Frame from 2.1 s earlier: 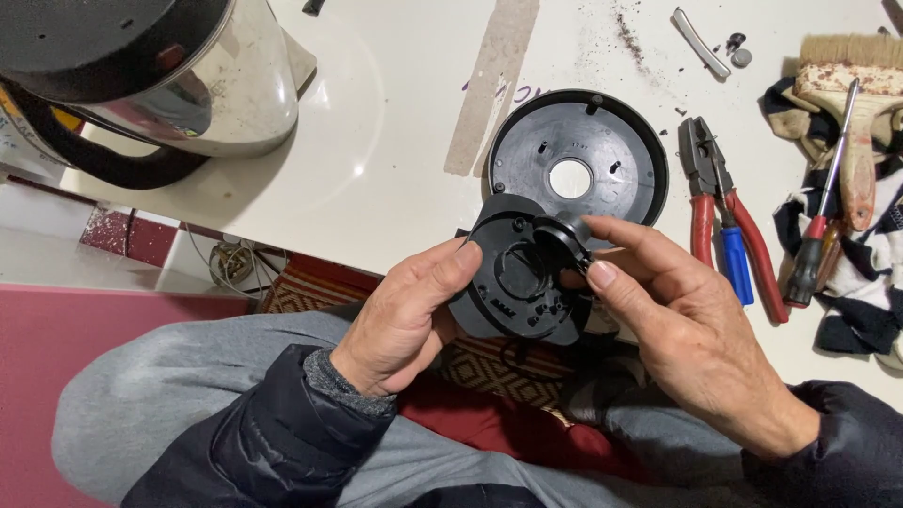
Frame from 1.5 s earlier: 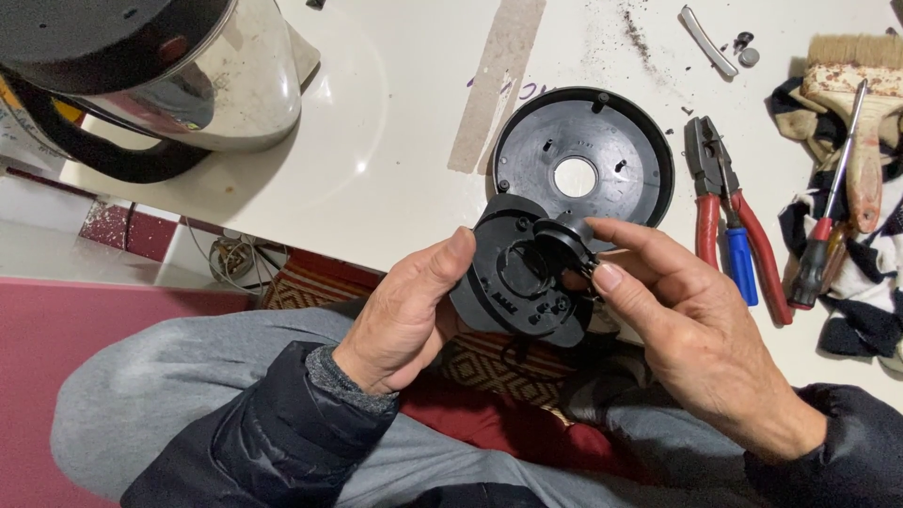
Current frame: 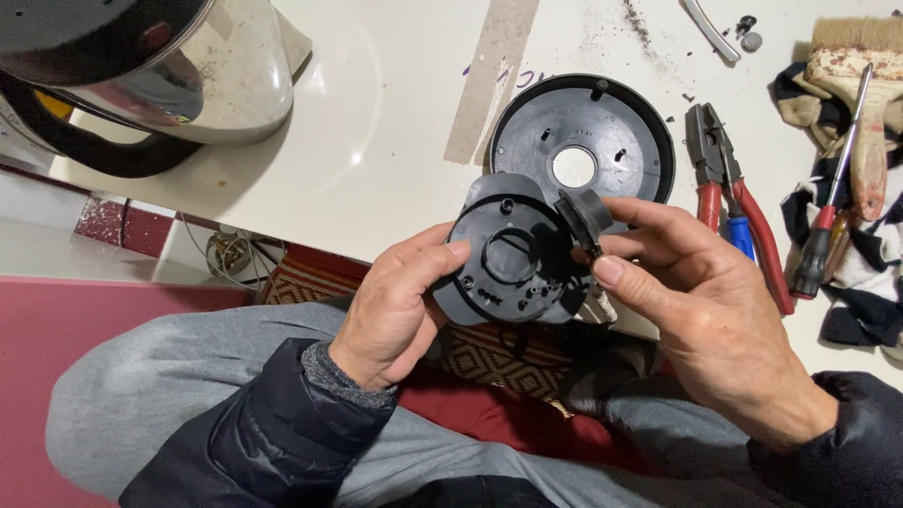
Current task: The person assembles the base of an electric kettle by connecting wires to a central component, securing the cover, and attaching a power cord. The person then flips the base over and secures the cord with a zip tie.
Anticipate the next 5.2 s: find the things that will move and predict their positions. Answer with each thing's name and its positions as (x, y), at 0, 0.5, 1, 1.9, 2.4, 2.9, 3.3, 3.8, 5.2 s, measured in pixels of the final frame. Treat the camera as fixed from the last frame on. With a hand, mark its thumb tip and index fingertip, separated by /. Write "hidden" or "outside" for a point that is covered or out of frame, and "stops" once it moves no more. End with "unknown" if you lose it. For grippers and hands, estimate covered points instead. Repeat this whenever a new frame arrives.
black three-lobed plastic base plate: (506, 254) (502, 247) (515, 249) (535, 262) (549, 266) (547, 281) (559, 308) (521, 284) (524, 295)
round black kettle connector: (583, 219) (547, 258) (535, 261) (536, 281) (538, 280) (540, 304) (543, 325) (515, 287) (522, 303)
black power cord with white taped end: (601, 303) hidden hidden hidden hidden hidden (602, 396) (615, 310) (568, 325)
left hand: (465, 246)/(498, 231) (482, 277)/(487, 236) (514, 310)/(512, 225) (534, 280)/(526, 239) (545, 304)/(538, 253) (537, 324)/(514, 253) (565, 357)/(557, 312) (537, 298)/(534, 264) (544, 320)/(530, 284)
right hand: (602, 270)/(600, 206) (556, 318)/(572, 236) (544, 316)/(572, 243) (558, 315)/(574, 221) (564, 318)/(595, 211) (574, 327)/(582, 216) (581, 352)/(565, 225) (582, 332)/(557, 270) (565, 323)/(582, 321)

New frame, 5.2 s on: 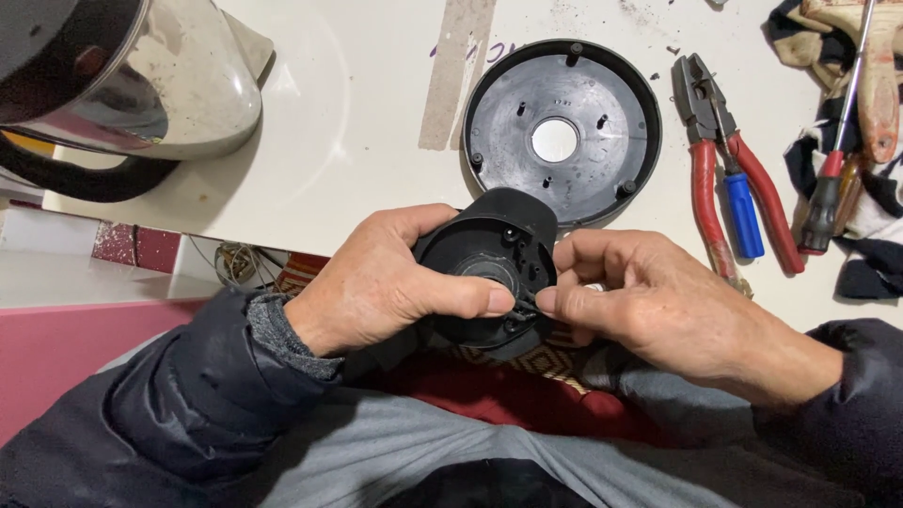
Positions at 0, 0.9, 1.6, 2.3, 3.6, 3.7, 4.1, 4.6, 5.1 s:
black three-lobed plastic base plate: (488, 275) (480, 276) (478, 285) (470, 274) (469, 274) (461, 270) (449, 251) (440, 236) (431, 230)
round black kettle connector: (487, 284) (478, 281) (477, 292) (473, 282) (474, 278) (465, 272) (447, 251) (437, 238) (428, 233)
black power cord with white taped end: (543, 302) (553, 296) (563, 286) (555, 298) (543, 294) (538, 290) (564, 267) (561, 258) (559, 256)
left hand: (507, 299)/(497, 263) (498, 297)/(496, 259) (496, 310)/(493, 273) (494, 297)/(486, 259) (493, 291)/(493, 250) (483, 283)/(484, 251) (465, 259)/(458, 238) (453, 244)/(453, 220) (444, 240)/(437, 217)
right hand: (538, 300)/(556, 296) (558, 286)/(553, 311) (557, 299)/(546, 304) (551, 302)/(553, 331) (547, 299)/(552, 310) (542, 297)/(537, 301) (580, 307)/(556, 293) (582, 280)/(550, 278) (584, 307)/(546, 256)

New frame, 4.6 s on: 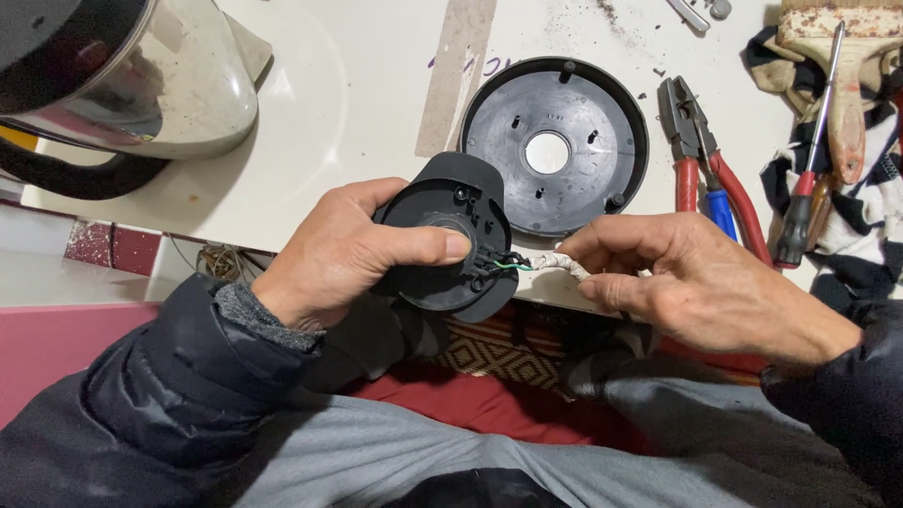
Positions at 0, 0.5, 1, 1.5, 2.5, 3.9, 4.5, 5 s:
black three-lobed plastic base plate: (449, 238) (439, 233) (447, 248) (441, 246) (437, 238) (417, 222) (384, 218) (391, 215)
round black kettle connector: (446, 240) (437, 235) (452, 247) (448, 247) (438, 237) (423, 219) (394, 212) (396, 200)
black power cord with white taped end: (560, 262) (559, 261) (549, 276) (546, 277) (549, 259) (534, 249) (498, 255) (494, 255)
left hand: (463, 246)/(460, 223) (454, 241)/(445, 220) (470, 256)/(468, 229) (468, 257)/(463, 228) (457, 244)/(459, 218) (440, 222)/(439, 205) (410, 213)/(395, 187) (407, 203)/(382, 138)
right hand: (581, 283)/(550, 282) (583, 309)/(545, 261) (592, 293)/(549, 257) (582, 289)/(560, 271) (574, 296)/(548, 246) (581, 286)/(564, 281) (558, 313)/(539, 294) (551, 311)/(535, 287)

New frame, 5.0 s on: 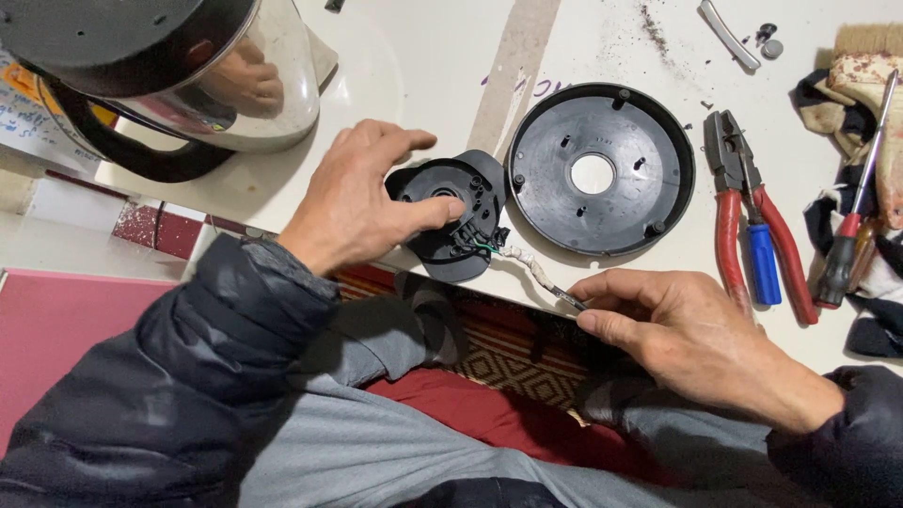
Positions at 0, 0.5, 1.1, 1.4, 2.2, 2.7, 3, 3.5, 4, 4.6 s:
black three-lobed plastic base plate: (446, 214) (491, 207) stops
round black kettle connector: (444, 203) (442, 207) (442, 207) (442, 207) (442, 207) (442, 207) (442, 207) (483, 200) (486, 198) (492, 199)
black power cord with white taped end: (531, 264) (524, 270) (526, 281) (528, 285) (517, 302) (521, 297) (520, 284) (530, 278) (538, 270) (535, 264)
left hand: (456, 207)/(436, 144) (525, 296)/(534, 274) (500, 261)/(528, 265) (506, 265)/(537, 272) (508, 278)/(537, 291) (502, 272)/(528, 283) (489, 301)/(497, 293) (491, 202)/(480, 174) (484, 201)/(484, 174) (487, 205)/(494, 177)
right hand: (583, 323)/(568, 299) (578, 329)/(559, 306) (565, 326)/(549, 301) (541, 318)/(533, 280) (543, 308)/(541, 313) (543, 318)/(549, 308) (534, 328)/(526, 274) (547, 303)/(535, 270) (555, 298)/(534, 249) (540, 279)/(521, 249)

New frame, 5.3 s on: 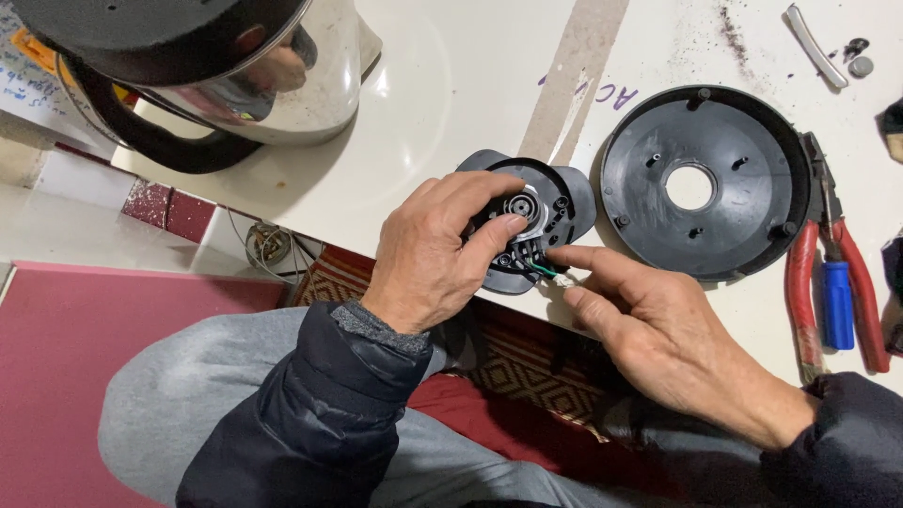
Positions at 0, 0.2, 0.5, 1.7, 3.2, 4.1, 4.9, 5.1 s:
black power cord with white taped end: (566, 281) (563, 274) (553, 271) (592, 271) (555, 266) (578, 250) (568, 228) (577, 235)
left hand: (517, 218)/(522, 184) (530, 230)/(527, 179) (527, 224)/(524, 185) (541, 245)/(531, 178) (538, 250)/(520, 194) (547, 248)/(519, 192) stops
right hand: (571, 294)/(546, 257) (580, 302)/(540, 244) (561, 307)/(547, 246) (577, 289)/(587, 268) (550, 261)/(574, 288) (629, 233)/(624, 263) (584, 227)/(583, 220) (587, 237)/(587, 232)

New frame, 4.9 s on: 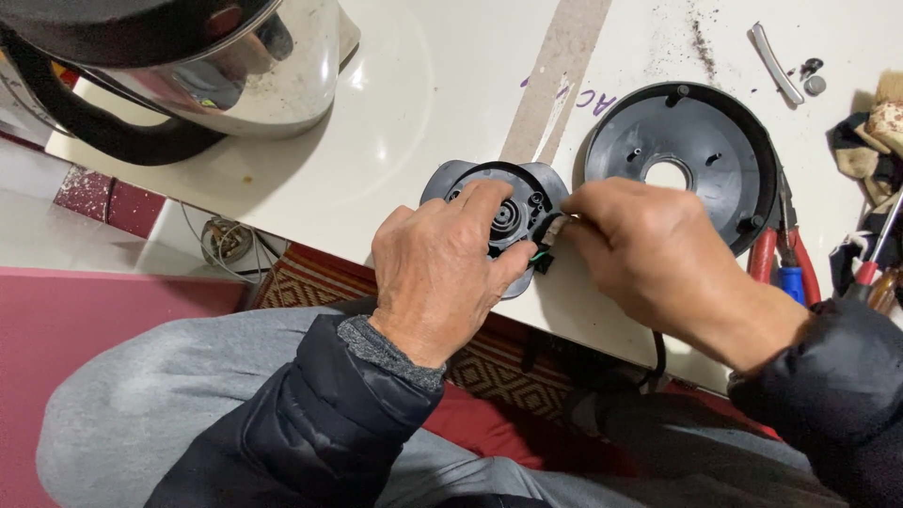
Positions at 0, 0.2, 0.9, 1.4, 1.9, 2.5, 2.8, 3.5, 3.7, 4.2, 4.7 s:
black power cord with white taped end: (555, 230) (562, 236) (548, 239) (546, 239) (551, 236) (540, 248) (542, 250) (544, 243) (544, 241) (543, 242) (550, 240)
left hand: (529, 251)/(501, 197) (532, 254)/(506, 196) (527, 259)/(508, 204) (528, 261)/(505, 202) (526, 260)/(500, 208) (523, 267)/(500, 205) (524, 264)/(504, 204) (522, 262)/(511, 200) (524, 261)/(512, 200) (526, 256)/(512, 201) (520, 256)/(520, 203)
right hand: (570, 229)/(569, 222) (573, 239)/(571, 234) (566, 220)/(549, 223) (618, 230)/(549, 209) (540, 251)/(548, 225) (547, 235)/(560, 232) (556, 230)/(555, 245) (553, 237)/(564, 243) (553, 239)/(565, 242) (550, 234)/(557, 244) (616, 257)/(569, 248)

